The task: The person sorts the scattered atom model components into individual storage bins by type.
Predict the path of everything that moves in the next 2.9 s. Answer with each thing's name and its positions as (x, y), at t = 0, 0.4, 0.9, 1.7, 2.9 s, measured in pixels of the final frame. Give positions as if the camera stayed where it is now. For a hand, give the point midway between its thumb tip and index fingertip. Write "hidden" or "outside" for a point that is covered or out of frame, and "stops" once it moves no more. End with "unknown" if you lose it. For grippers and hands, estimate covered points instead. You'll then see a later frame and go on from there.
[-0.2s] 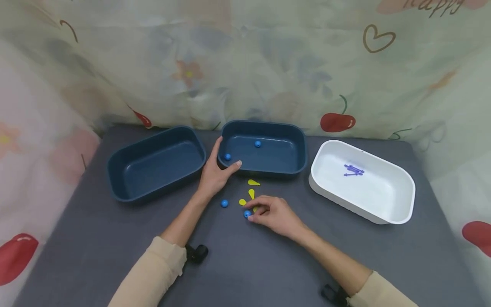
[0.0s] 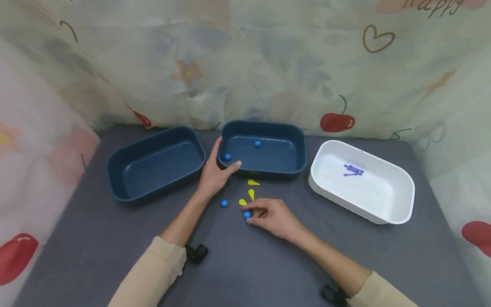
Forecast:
blue atom ball: (247, 215) (247, 217) (246, 220) (247, 189) (261, 139)
right hand: (246, 213) (244, 215) (243, 219) (244, 189) (258, 139)

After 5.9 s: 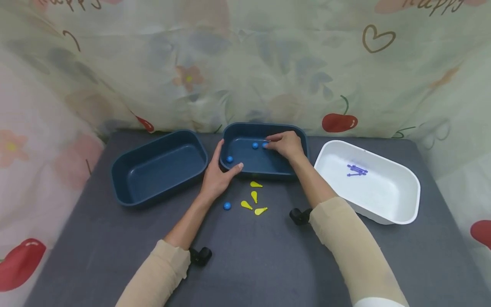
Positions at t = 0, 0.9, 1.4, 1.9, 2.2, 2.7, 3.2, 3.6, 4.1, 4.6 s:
blue atom ball: (227, 206) (227, 206) (227, 206) (227, 206) (227, 206) (227, 206) (227, 205) (228, 207) (229, 208) (238, 198)
right hand: (266, 142) (261, 147) (253, 167) (242, 190) (236, 199) (231, 203) (227, 204) (226, 204) (228, 207) (237, 197)

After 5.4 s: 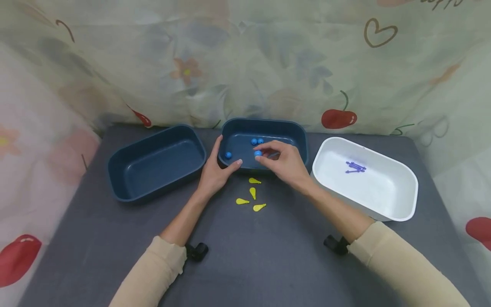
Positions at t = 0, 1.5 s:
blue atom ball: (258, 153) (273, 135)
right hand: (256, 155) (270, 134)

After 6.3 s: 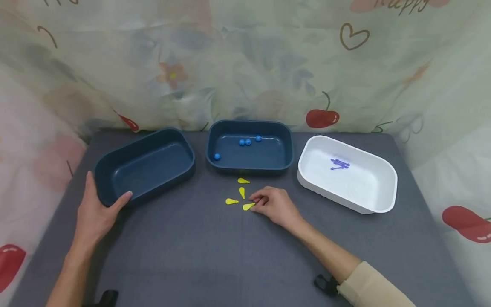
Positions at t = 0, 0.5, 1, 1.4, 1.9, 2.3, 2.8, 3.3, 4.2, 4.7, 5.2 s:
yellow teardrop-shaped model piece: (248, 206) (246, 207) (243, 209) (242, 202) (231, 190) (217, 178) (195, 158) (171, 148) (144, 149) (139, 155) (142, 164)
right hand: (250, 203) (248, 206) (247, 207) (243, 199) (233, 190) (221, 177) (200, 156) (177, 147) (150, 148) (147, 154) (150, 163)

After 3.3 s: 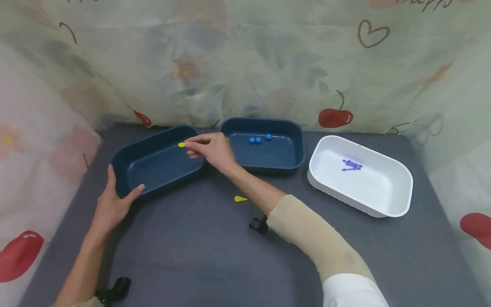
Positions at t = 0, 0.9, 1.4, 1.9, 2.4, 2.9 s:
yellow teardrop-shaped model piece: (183, 144) (156, 144) (151, 150) (154, 159) (158, 163) (158, 163)
right hand: (188, 144) (162, 144) (158, 150) (161, 158) stops

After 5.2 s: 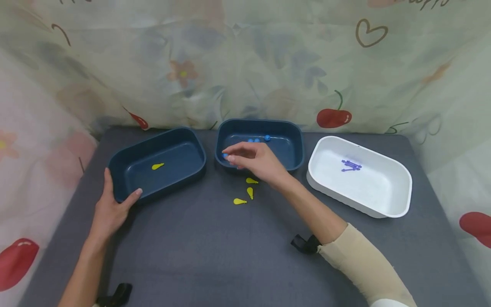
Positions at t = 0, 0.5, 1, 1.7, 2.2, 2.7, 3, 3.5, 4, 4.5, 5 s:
yellow teardrop-shaped model piece: (251, 181) (251, 181) (251, 181) (251, 181) (251, 181) (249, 183) (246, 189) (247, 191) (246, 189) (226, 192) (204, 178)
right hand: (227, 156) (241, 175) (256, 183) (259, 183) (255, 183) (251, 185) (251, 187) (251, 189) (248, 188) (229, 191) (207, 176)

